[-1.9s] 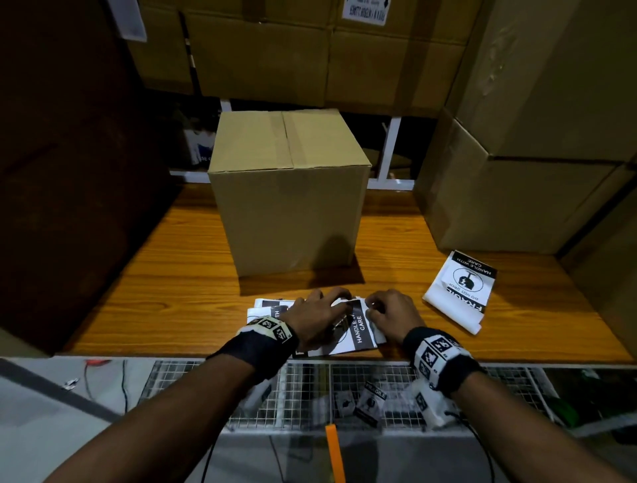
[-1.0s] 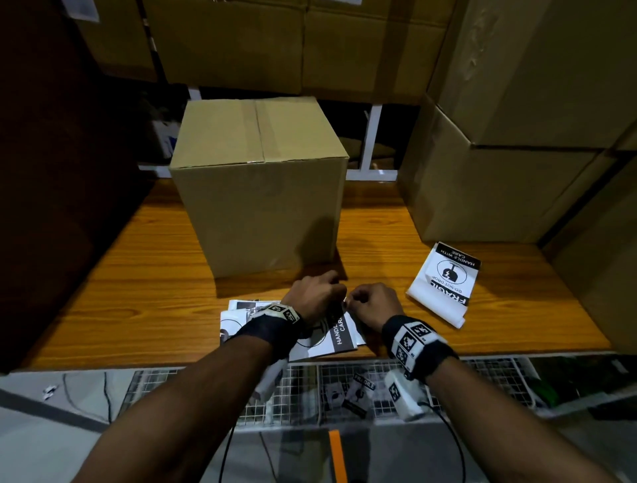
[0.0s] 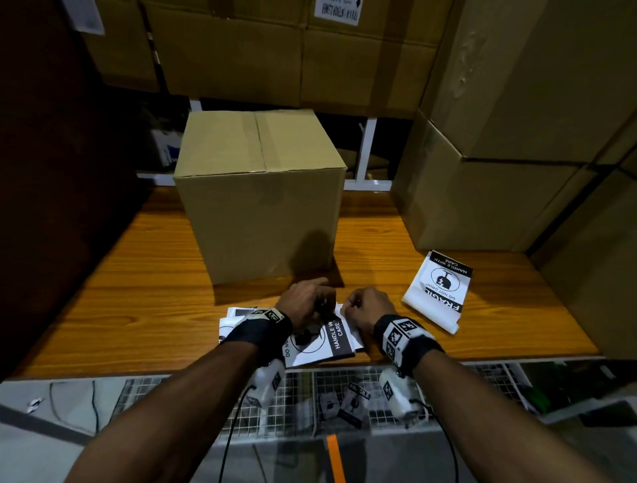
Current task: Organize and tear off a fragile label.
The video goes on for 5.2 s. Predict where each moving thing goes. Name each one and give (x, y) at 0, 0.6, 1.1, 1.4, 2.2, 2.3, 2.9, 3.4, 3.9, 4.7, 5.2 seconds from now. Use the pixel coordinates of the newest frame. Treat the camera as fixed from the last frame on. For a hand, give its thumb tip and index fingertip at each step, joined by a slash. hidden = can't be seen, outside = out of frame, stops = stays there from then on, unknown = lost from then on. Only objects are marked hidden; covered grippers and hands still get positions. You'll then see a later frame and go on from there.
strip of fragile labels: (297, 339) (297, 338) (294, 338) (289, 334) (283, 310) (268, 308) (268, 353) (265, 367) (238, 356) (315, 246) (330, 273)
single fragile label: hidden hidden hidden hidden hidden hidden (272, 336) (270, 353) (249, 364) (414, 205) (388, 182)
left hand: (325, 317)/(326, 309) (330, 314)/(332, 306) (287, 311)/(283, 301) (281, 380)/(277, 332) (289, 363)/(271, 292) (296, 348)/(281, 287) (236, 309)/(246, 302) (213, 297)/(257, 312) (203, 290)/(230, 310) (119, 310)/(124, 323) (300, 342)/(305, 288)
right hand: (346, 308)/(346, 314) (346, 325)/(346, 314) (350, 318)/(345, 309) (357, 305)/(353, 298) (309, 287)/(312, 275) (294, 280)/(286, 278) (316, 295)/(316, 276) (270, 318)/(265, 282) (267, 314)/(270, 309) (505, 154)/(514, 138) (438, 80)/(438, 44)

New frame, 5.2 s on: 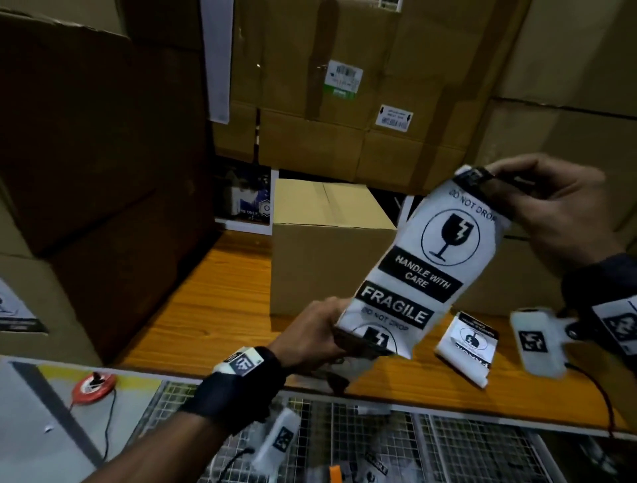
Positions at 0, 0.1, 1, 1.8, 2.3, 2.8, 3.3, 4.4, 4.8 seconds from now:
strip of fragile labels: (403, 294) (405, 283) (360, 361) (328, 359) (314, 364) (315, 363) (311, 361) (306, 363) (313, 357)
single fragile label: (450, 237) (460, 219) (409, 355) (406, 355) (411, 367) (416, 366) (411, 367) (415, 368) (386, 365)
left hand: (369, 350)/(374, 310) (358, 336)/(361, 318) (316, 357)/(319, 325) (384, 384)/(373, 371) (412, 340)/(408, 352) (412, 346)/(411, 352) (407, 347)/(407, 355) (421, 347)/(415, 360) (398, 351)/(387, 350)
right hand: (482, 186)/(482, 170) (494, 172)/(495, 160) (438, 346)/(440, 344) (437, 346)/(437, 341) (428, 362)/(425, 351) (422, 343)/(422, 347) (421, 340)/(423, 346) (415, 353)/(417, 351) (427, 358)/(432, 360)

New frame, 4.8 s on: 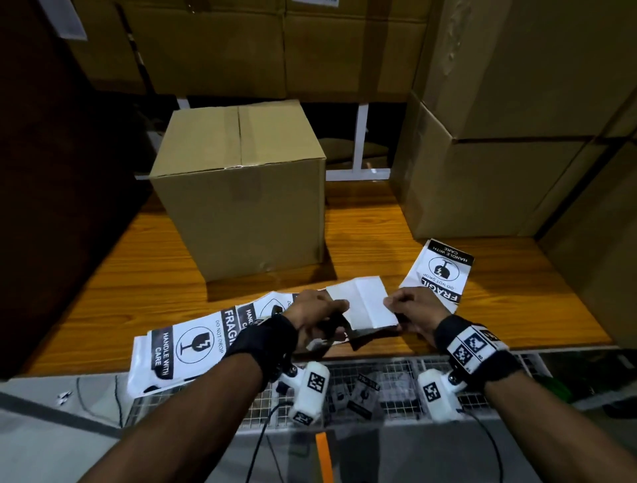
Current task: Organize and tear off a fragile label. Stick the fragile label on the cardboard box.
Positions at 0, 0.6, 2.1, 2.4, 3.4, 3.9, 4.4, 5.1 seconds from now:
strip of fragile labels: (249, 329) (310, 315) (253, 333) stops
single fragile label: (333, 324) (268, 326) (237, 327) (233, 327) (232, 232) (221, 225) (219, 224) (225, 223)
left hand: (348, 305)/(332, 307) (284, 303)/(272, 302) (251, 272)/(242, 271) (254, 249)/(248, 266) (229, 198)/(224, 154) (224, 188)/(227, 149) (221, 185)/(223, 156) (234, 184)/(231, 151)
right hand: (385, 305)/(390, 306) (391, 301)/(391, 306) (315, 308)/(323, 262) (273, 269)/(270, 265) (261, 209)/(259, 202) (270, 196)/(271, 188) (253, 183)/(261, 159) (299, 191)/(277, 157)

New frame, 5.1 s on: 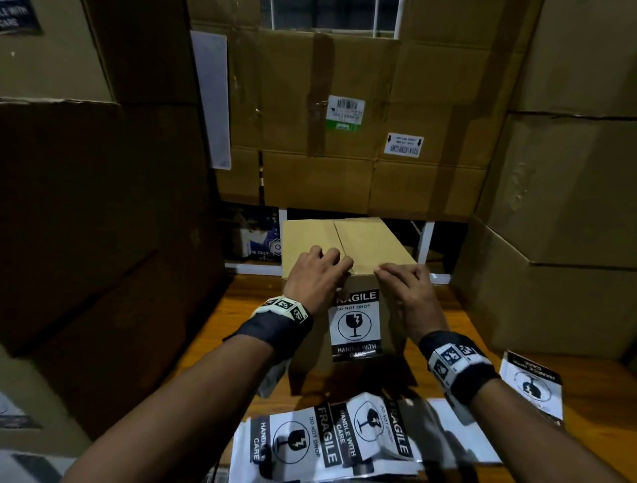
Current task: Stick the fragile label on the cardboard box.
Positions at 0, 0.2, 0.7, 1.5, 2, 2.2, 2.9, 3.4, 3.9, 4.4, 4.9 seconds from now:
cardboard box: (348, 289) (351, 289) (349, 289) (340, 289) (340, 293) (340, 292) (330, 298) (329, 214) hidden hidden outside
single fragile label: (354, 325) (352, 325) (352, 319) (350, 314) (349, 317) (349, 317) (337, 325) (328, 261) hidden hidden hidden
left hand: (345, 287)/(346, 260) (342, 284)/(346, 260) (344, 279)/(346, 260) (341, 279)/(344, 260) (341, 280)/(345, 261) (342, 279)/(345, 259) (298, 323)/(295, 270) (254, 231)/(221, 108) unknown
right hand: (397, 297)/(384, 269) (360, 324)/(361, 301) (357, 356)/(354, 333) (346, 347)/(342, 340) (370, 346)/(369, 343) (404, 333)/(404, 332) (384, 310)/(378, 269) (424, 229)/(473, 122) unknown

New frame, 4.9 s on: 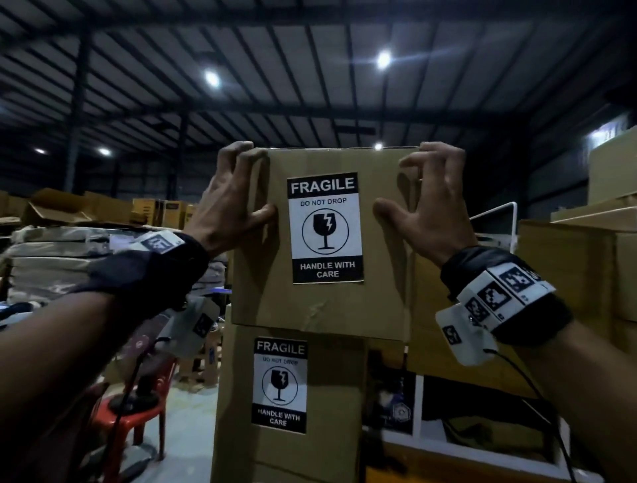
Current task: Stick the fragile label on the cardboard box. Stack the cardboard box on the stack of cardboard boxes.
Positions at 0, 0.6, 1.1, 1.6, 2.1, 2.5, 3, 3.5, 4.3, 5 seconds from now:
cardboard box: (323, 242) (325, 233) (317, 238) (314, 236) (425, 299) stops
single fragile label: (324, 228) (313, 219) (306, 228) (310, 230) (317, 244) hidden hidden hidden hidden hidden
left hand: (274, 211)/(262, 151) (272, 257)/(257, 211) (274, 287)/(266, 255) (284, 305)/(278, 270) (471, 481)/(465, 433) outside outside outside outside outside
right hand: (375, 206)/(404, 164) (369, 256)/(388, 216) (364, 275)/(372, 246) (371, 290)/(386, 253) (528, 477)/(525, 455) outside outside outside outside outside

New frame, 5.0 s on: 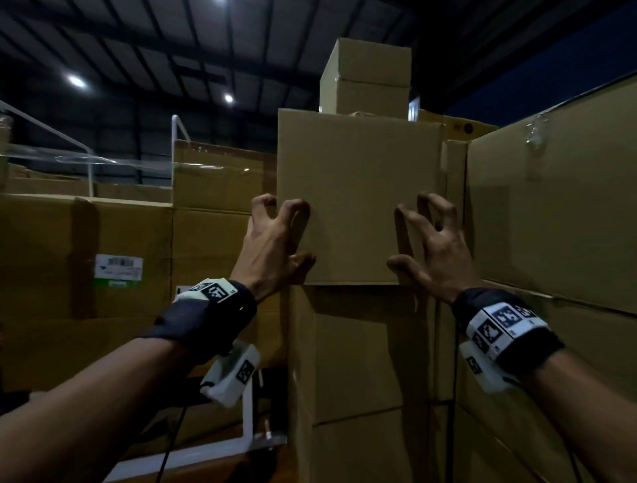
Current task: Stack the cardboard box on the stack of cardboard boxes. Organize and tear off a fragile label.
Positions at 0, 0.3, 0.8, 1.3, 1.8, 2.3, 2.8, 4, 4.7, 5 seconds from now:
cardboard box: (358, 199) (296, 183) (80, 394) outside outside outside outside stops
left hand: (309, 261)/(302, 208) (215, 278)/(198, 201) outside outside outside outside outside outside outside outside
right hand: (389, 261)/(400, 208) (333, 272)/(346, 206) outside/(96, 456) outside outside outside outside outside outside outside

